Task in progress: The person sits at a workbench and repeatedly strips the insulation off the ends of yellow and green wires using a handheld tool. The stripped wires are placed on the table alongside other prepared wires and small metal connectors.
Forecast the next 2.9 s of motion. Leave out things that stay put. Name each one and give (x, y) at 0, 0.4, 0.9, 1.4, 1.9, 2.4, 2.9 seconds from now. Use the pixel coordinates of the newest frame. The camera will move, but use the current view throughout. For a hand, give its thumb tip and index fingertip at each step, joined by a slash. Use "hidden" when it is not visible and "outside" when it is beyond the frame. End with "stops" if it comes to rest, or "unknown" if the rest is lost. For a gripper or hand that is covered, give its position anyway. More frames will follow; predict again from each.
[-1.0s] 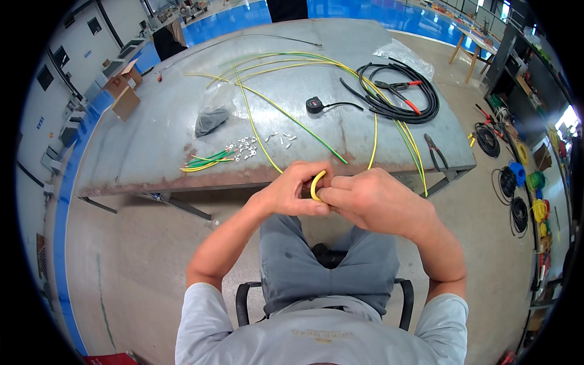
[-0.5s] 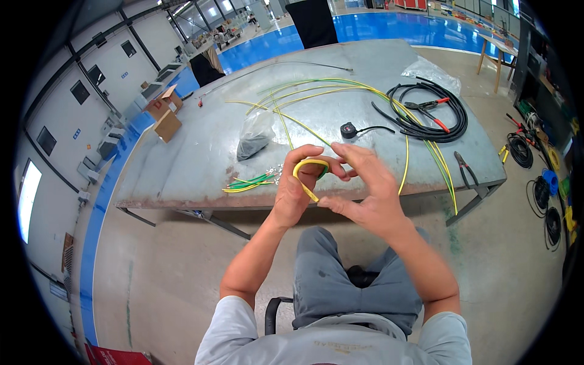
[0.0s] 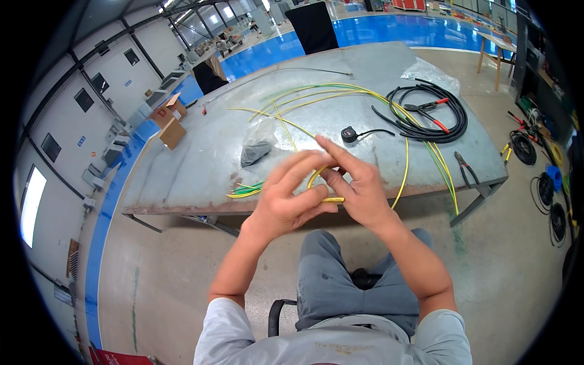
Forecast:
short yellow-green wire: (310, 182) (294, 184) (301, 183) (303, 182) (314, 168) (304, 169) (296, 169)
left hand: (335, 208)/(321, 190) (324, 211)/(304, 203) (328, 202)/(305, 200) (330, 193)/(303, 203) (337, 188)/(325, 178) (326, 186)/(316, 180) (322, 187)/(317, 183)
right hand: (324, 173)/(319, 142) (313, 177)/(308, 170) (323, 173)/(316, 171) (324, 173)/(318, 170) (336, 161)/(327, 159) (333, 167)/(322, 154) (322, 178)/(316, 154)

